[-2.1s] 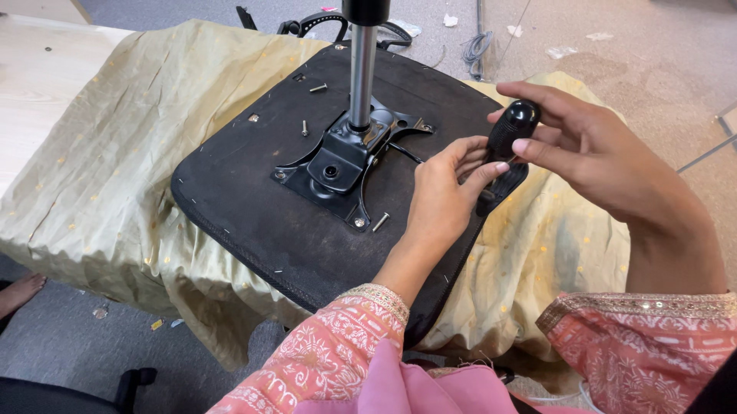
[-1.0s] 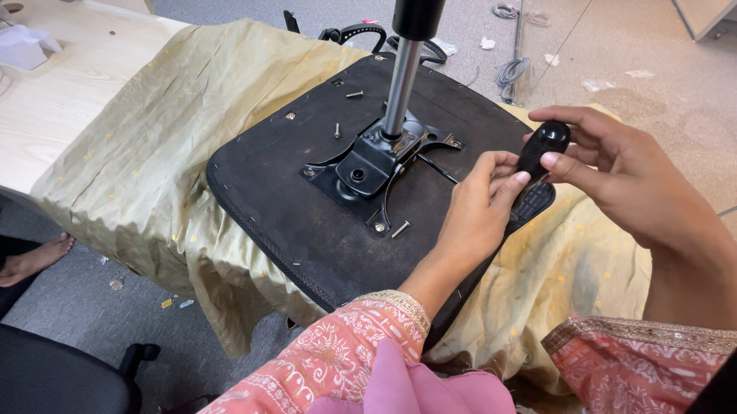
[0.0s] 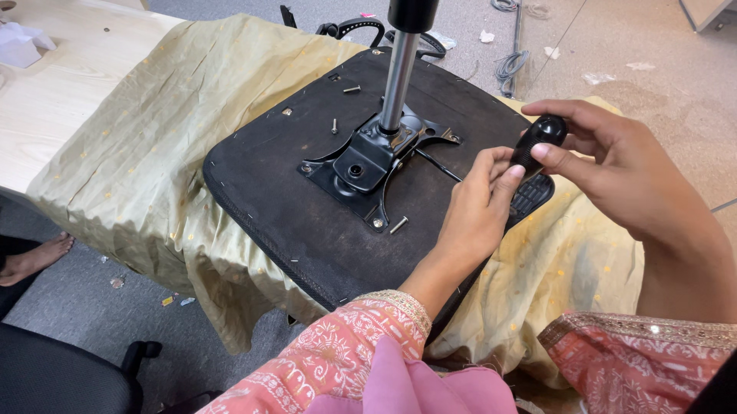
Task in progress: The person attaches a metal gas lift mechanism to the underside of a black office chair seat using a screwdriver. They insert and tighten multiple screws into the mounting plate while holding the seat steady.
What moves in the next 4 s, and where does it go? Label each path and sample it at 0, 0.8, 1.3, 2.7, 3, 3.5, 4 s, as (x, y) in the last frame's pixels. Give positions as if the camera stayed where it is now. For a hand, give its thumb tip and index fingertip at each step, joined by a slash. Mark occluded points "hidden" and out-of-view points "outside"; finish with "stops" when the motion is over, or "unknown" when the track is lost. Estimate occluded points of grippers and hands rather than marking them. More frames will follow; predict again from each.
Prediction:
black-handled screwdriver: (534, 149) (528, 151) (521, 159) (528, 151) stops
left hand: (517, 170)/(512, 157) (510, 162)/(512, 156) (530, 184)/(508, 169) (514, 175)/(512, 158) (531, 180)/(511, 158) (515, 167)/(511, 152) (525, 177)/(508, 157)
right hand: (537, 154)/(528, 114) (533, 165)/(521, 109) (507, 167)/(526, 141) (535, 157)/(524, 113) (529, 158)/(532, 121) (534, 150)/(533, 113) (516, 153)/(542, 124)

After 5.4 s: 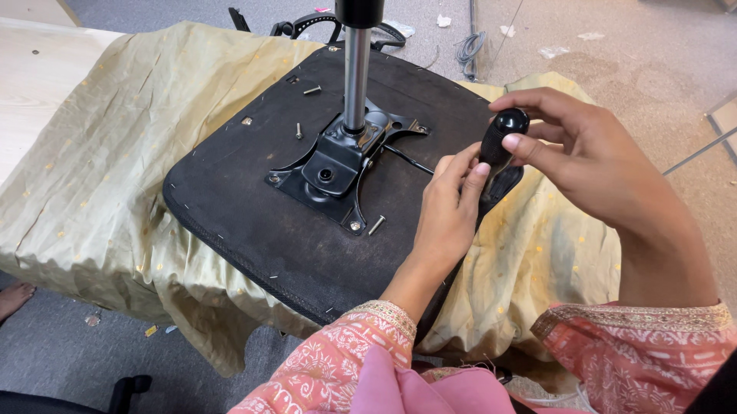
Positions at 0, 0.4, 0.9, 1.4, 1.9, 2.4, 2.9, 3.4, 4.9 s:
left hand: (483, 164)/(484, 142) (501, 174)/(483, 153) (484, 168)/(485, 147) (496, 178)/(483, 142) (484, 166)/(483, 156) (504, 182)/(493, 162) (491, 172)/(488, 157) (502, 183)/(494, 154) (492, 173)/(484, 150)
right hand: (509, 145)/(497, 111) (492, 145)/(526, 117) (513, 144)/(495, 113) (484, 147)/(507, 118) (503, 151)/(488, 118) (494, 156)/(517, 120) (516, 142)/(504, 111) (509, 149)/(527, 117) (503, 146)/(502, 118)

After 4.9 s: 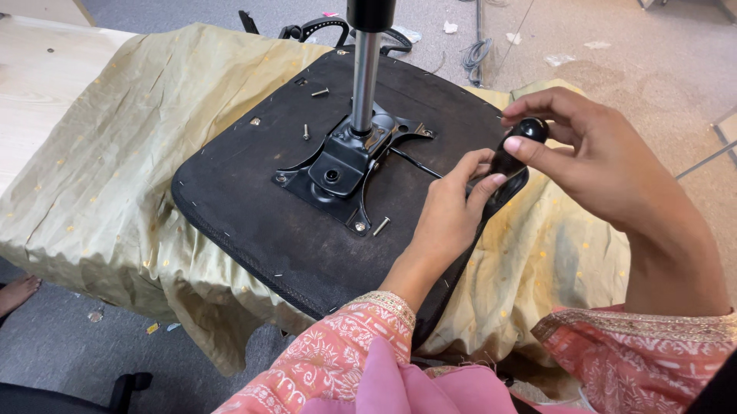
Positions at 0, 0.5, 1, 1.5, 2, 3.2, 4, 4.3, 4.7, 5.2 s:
left hand: (499, 176)/(491, 153) (504, 184)/(492, 155) (497, 178)/(491, 157) (506, 183)/(490, 156) (487, 171)/(488, 153) (508, 188)/(489, 159) (490, 173)/(489, 157) (503, 186)/(485, 173) (483, 174)/(483, 159) (503, 185)/(493, 158)
right hand: (511, 149)/(510, 121) (505, 150)/(537, 121) (503, 154)/(508, 119) (501, 149)/(534, 117) (513, 153)/(502, 121) (500, 149)/(529, 120) (500, 145)/(528, 123) (494, 149)/(534, 124) (521, 148)/(507, 113) (498, 150)/(524, 121)

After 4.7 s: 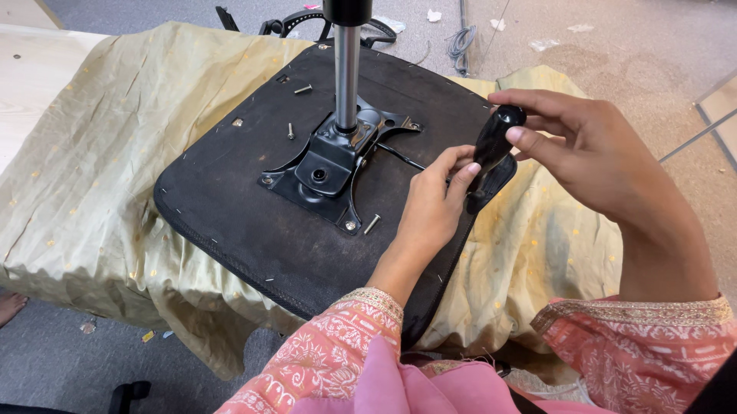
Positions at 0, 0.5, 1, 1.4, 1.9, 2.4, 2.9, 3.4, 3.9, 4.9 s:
left hand: (473, 166)/(472, 151) (493, 176)/(482, 149) (482, 162)/(474, 145) (478, 167)/(472, 140) (499, 181)/(484, 160) (475, 164)/(477, 148) (494, 176)/(478, 149) (490, 170)/(483, 149) (481, 169)/(476, 151) (486, 174)/(479, 154)
right hand: (509, 139)/(495, 103) (487, 142)/(512, 110) (496, 141)/(512, 104) (495, 140)/(506, 91) (482, 145)/(512, 116) (506, 142)/(498, 104) (491, 146)/(516, 111) (498, 147)/(507, 114) (500, 147)/(492, 108) (505, 147)/(490, 117)

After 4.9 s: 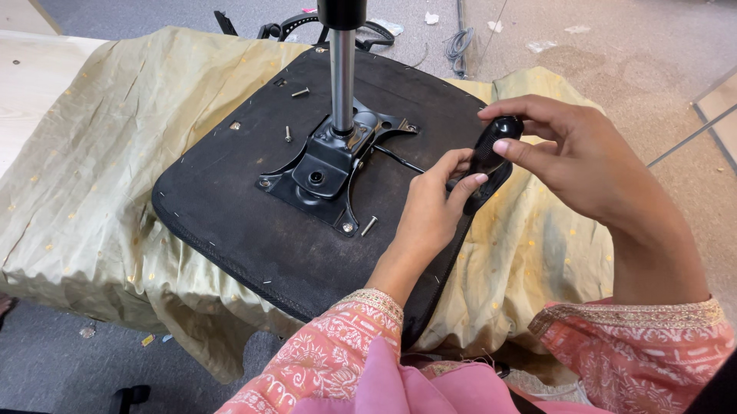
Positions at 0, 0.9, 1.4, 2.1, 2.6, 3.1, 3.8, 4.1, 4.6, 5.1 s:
black-handled screwdriver: (493, 146) (493, 140) (491, 141) (488, 147) (482, 150) (478, 158) (482, 160) (477, 159) (492, 164) (484, 160)
left hand: (482, 175)/(476, 155) (471, 166)/(480, 146) (471, 168)/(479, 151) (468, 174)/(475, 157) (492, 189)/(476, 165) (483, 190)/(473, 179) (478, 193)/(476, 176) (477, 191)/(474, 171) (490, 195)/(484, 179) (483, 192)/(476, 183)
right hand: (501, 148)/(485, 119) (477, 138)/(507, 114) (474, 137)/(505, 113) (482, 157)/(473, 123) (478, 162)/(473, 133) (474, 172)/(473, 135) (462, 158)/(486, 132) (461, 167)/(478, 129) (489, 175)/(469, 129) (474, 174)/(473, 138)

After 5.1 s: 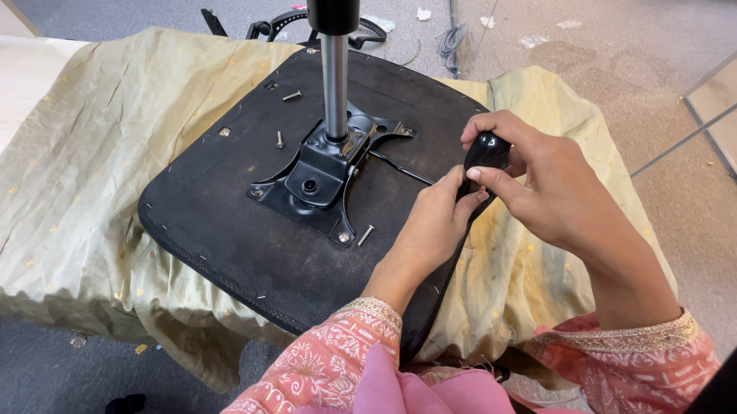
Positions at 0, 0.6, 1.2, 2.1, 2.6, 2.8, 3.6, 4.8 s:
black-handled screwdriver: (483, 161) (483, 159) (494, 164) (482, 163) (477, 161) (472, 162) (460, 162) (467, 163)
left hand: (482, 193)/(474, 184) (474, 194)/(478, 175) (490, 195)/(485, 179) (476, 190)/(475, 180) (480, 188)/(478, 170) (480, 186)/(479, 167) (470, 185)/(459, 181) (476, 190)/(470, 168)
right hand: (474, 176)/(472, 140) (465, 167)/(481, 130) (486, 183)/(485, 135) (462, 172)/(486, 134) (469, 182)/(473, 119) (467, 180)/(455, 124) (452, 180)/(456, 135) (463, 182)/(460, 125)

